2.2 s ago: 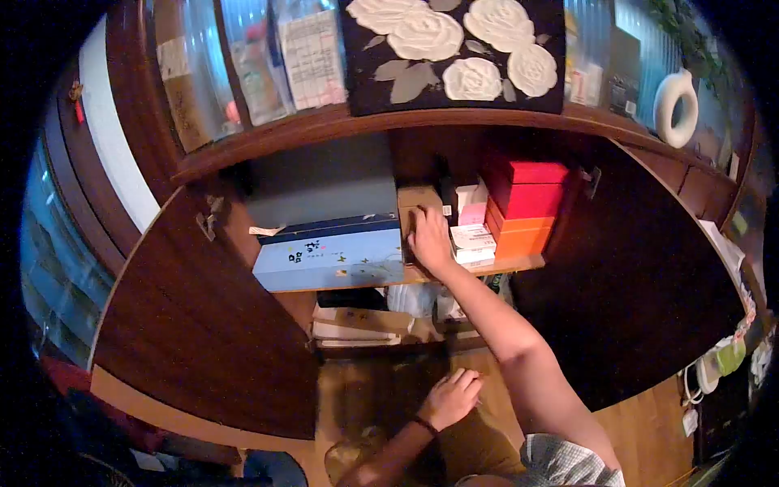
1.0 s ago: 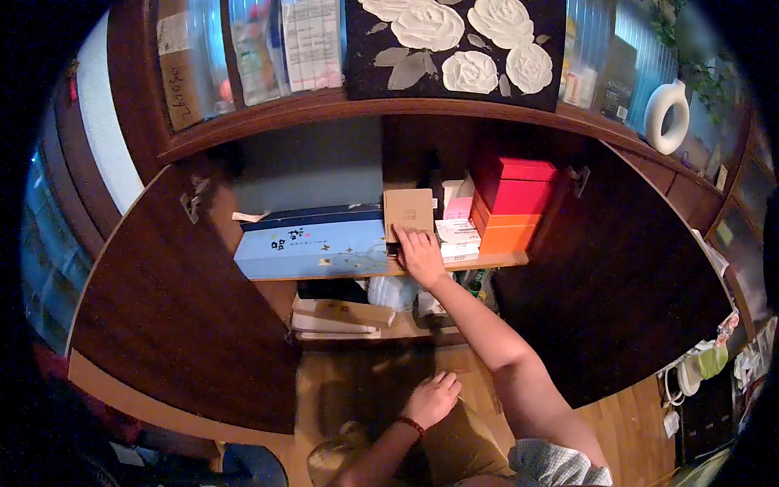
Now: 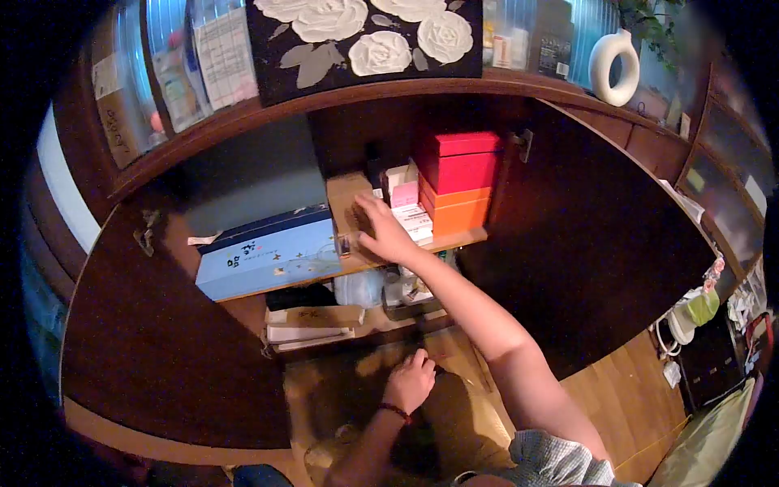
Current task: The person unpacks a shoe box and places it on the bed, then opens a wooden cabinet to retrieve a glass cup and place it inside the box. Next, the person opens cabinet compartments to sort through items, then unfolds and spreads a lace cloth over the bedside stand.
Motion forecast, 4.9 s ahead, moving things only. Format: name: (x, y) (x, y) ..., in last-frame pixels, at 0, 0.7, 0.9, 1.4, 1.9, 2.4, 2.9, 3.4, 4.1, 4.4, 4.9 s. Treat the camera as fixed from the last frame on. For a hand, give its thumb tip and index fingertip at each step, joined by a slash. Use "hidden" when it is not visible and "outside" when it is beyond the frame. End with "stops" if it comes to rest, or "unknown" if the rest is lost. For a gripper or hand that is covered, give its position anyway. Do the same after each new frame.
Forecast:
pink and white carton: (403, 187) (403, 187) (403, 187) (403, 187) (403, 188) (395, 190) (401, 288) (407, 405) (373, 393) (384, 410) (402, 399)
white medicine box with red print: (413, 218) (413, 218) (413, 218) (413, 218) (397, 221) (424, 345) (424, 345) (424, 345) (430, 341) (432, 331) (404, 229)
left hand: (435, 373)/(430, 366) (453, 394)/(444, 388) (445, 396)/(435, 392) (444, 404)/(438, 396) (444, 408)/(436, 402) (441, 409)/(432, 405) (425, 387)/(394, 341) (416, 404)/(411, 394) (389, 422)/(385, 414) (392, 425)/(386, 417) (394, 397)/(393, 398)
right hand: (363, 233)/(362, 195) (445, 233)/(460, 196) (440, 228)/(455, 196) (396, 214)/(399, 187) (397, 235)/(403, 214) (400, 185)/(394, 178) (444, 323)/(432, 320) (421, 324)/(419, 323) (425, 357)/(447, 341) (428, 350)/(444, 327) (419, 245)/(410, 207)

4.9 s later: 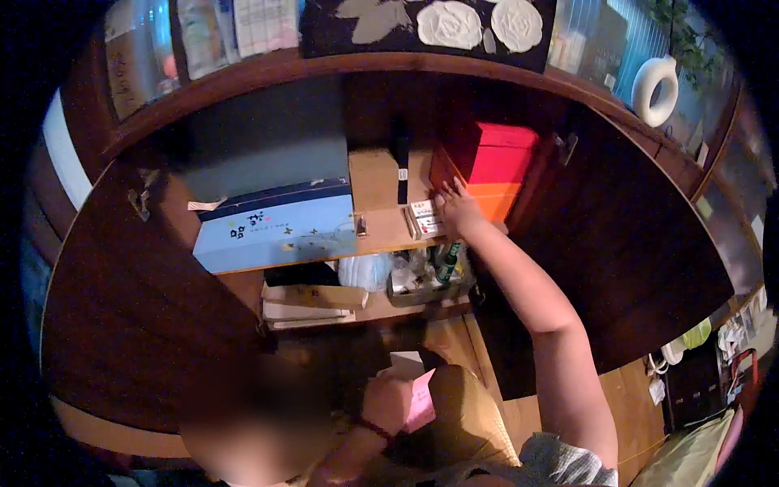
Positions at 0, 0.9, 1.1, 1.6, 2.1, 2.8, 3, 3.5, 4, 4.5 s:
pink and white carton: (414, 396) (436, 382) (464, 392) (575, 423) (661, 417) (720, 315) hidden hidden hidden hidden
left hand: (405, 393)/(402, 393) (420, 381)/(413, 374) (456, 382)/(452, 374) (506, 379)/(509, 363) (483, 376)/(484, 363) (462, 388)/(453, 372) (440, 399)/(437, 385) (472, 396)/(467, 375) (428, 409)/(426, 392) (413, 410)/(401, 388)
right hand: (441, 233)/(437, 193) (428, 322)/(419, 288) (466, 396)/(459, 378) (574, 428)/(571, 422) (682, 407)/(686, 410) (493, 441)/(496, 435) (496, 431)/(498, 425) (469, 380)/(467, 371) (385, 353)/(378, 331) (401, 348)/(413, 320)

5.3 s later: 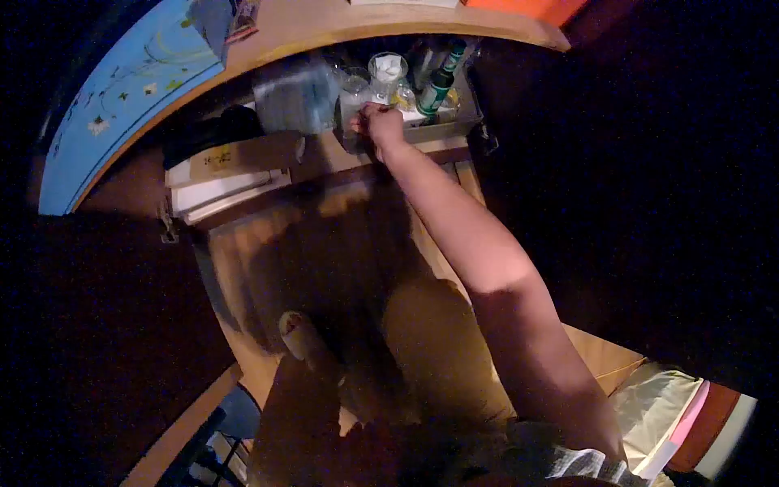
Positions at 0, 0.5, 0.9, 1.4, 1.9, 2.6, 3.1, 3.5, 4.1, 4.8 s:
clear glass goblet: (354, 90) (356, 85) (353, 106) (438, 333) (521, 367) (546, 332) (480, 330) (506, 313) (430, 380) (461, 438)
left hand: (381, 347)/(355, 305) (366, 291)/(339, 249) (369, 330)/(334, 289) (436, 366)/(383, 303) (536, 365)/(531, 310) (428, 376)/(468, 229) (396, 333)/(412, 243) (339, 313)/(410, 241) (474, 380)/(412, 330) unknown
right hand: (364, 104)/(361, 107) (354, 80)/(352, 84) (358, 127)/(356, 134) (444, 382)/(443, 379) (512, 330)/(542, 290) (500, 362)/(481, 279) (482, 338)/(480, 241) (556, 277)/(469, 249) (474, 365)/(426, 272) (412, 445)/(452, 368)

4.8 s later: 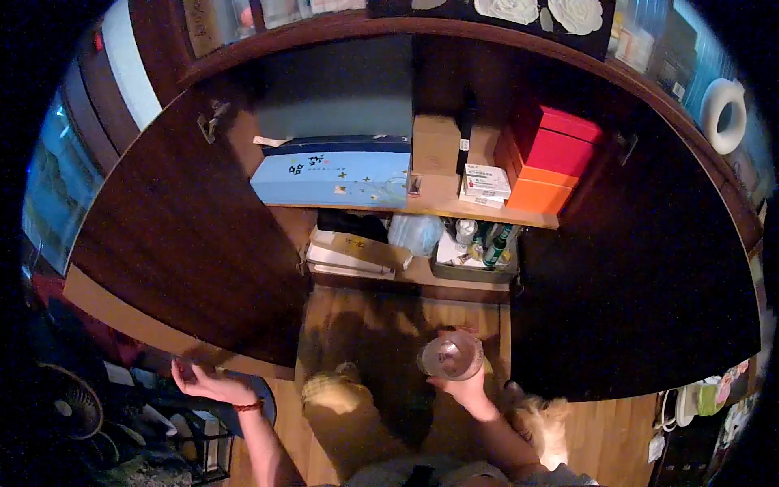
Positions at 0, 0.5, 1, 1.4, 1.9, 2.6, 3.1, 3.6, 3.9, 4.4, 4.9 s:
clear glass goblet: (453, 357) (477, 350) (466, 360) (474, 362) (482, 357) (393, 340) (350, 330) (349, 298) (366, 227) hidden hidden
dark wooden cabinet door: (189, 250) (194, 245) (253, 230) (304, 160) (314, 159) stops
dark wooden cabinet door: (639, 268) (639, 268) (639, 268) (639, 268) (639, 268) (645, 284) (544, 188) (501, 144) (530, 179) stops
left hand: (189, 365)/(173, 360) (192, 352)/(198, 338) (306, 317)/(303, 312) (401, 238)/(381, 219) (485, 388)/(496, 348) (407, 353)/(384, 316) (381, 346)/(334, 310) (376, 312)/(335, 275) (398, 244)/(360, 196) unknown
right hand: (426, 379)/(457, 333) (454, 369)/(482, 331) (445, 380)/(470, 342) (450, 378)/(480, 342) (479, 391)/(503, 349) (619, 386)/(615, 371) (437, 313)/(457, 295) (391, 228)/(414, 196) (366, 276)/(392, 179) unknown

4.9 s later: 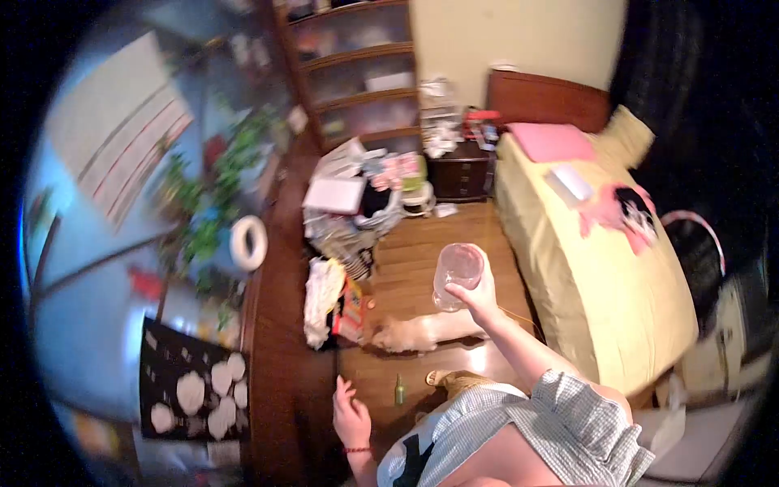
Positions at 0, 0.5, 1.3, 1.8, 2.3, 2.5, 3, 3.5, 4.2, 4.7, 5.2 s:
clear glass goblet: (458, 274) (616, 260) (632, 241) (584, 160) (575, 164) (569, 169) stops
left hand: (354, 402)/(338, 378) (466, 340)/(470, 321) (554, 237)/(556, 235) (500, 156)/(501, 154) (522, 141)/(519, 143) (522, 143)/(520, 146) (526, 139)/(521, 142) (513, 140)/(510, 143) (441, 85)/(439, 79) (392, 71)/(388, 70) (354, 57)/(345, 55)
right hand: (446, 288)/(465, 246) (619, 256)/(627, 245) (627, 234)/(644, 234) (579, 157)/(594, 156) (570, 159)/(582, 163) (565, 165)/(577, 169) (561, 165)/(574, 169) (561, 173)/(573, 177) (441, 84)/(435, 74) (441, 116)/(440, 114) (432, 81)/(430, 77)

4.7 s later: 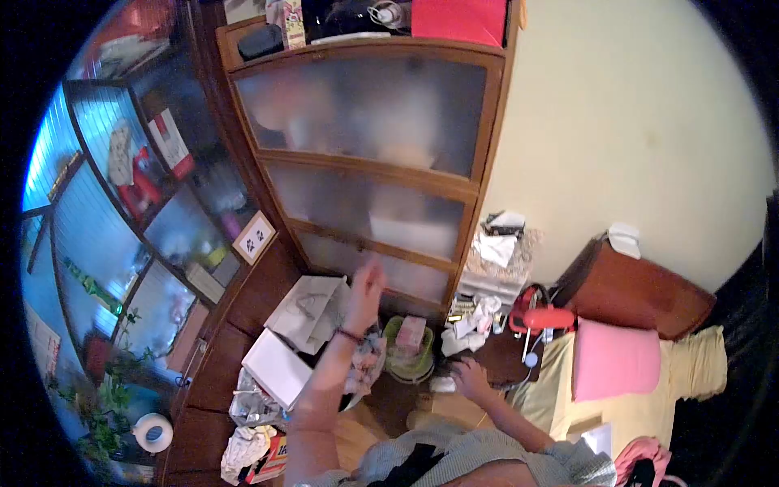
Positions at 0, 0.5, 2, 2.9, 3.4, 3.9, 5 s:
wood-framed frosted glass flap door: (368, 212) (370, 210) (361, 282) (371, 283) stops
white storage box of toiletries: (411, 233) (411, 233) (410, 218) (505, 416) outside stops
left hand: (381, 277)/(377, 261) (340, 174)/(325, 163) (331, 307)/(337, 309) (453, 359)/(453, 352) (519, 438)/(515, 434) (495, 433)/(494, 432) (384, 197)/(381, 189)
right hand: (453, 377)/(457, 364) (472, 309)/(473, 296) (421, 228)/(417, 230) (486, 449)/(489, 443) outside outside (487, 421)/(487, 419)

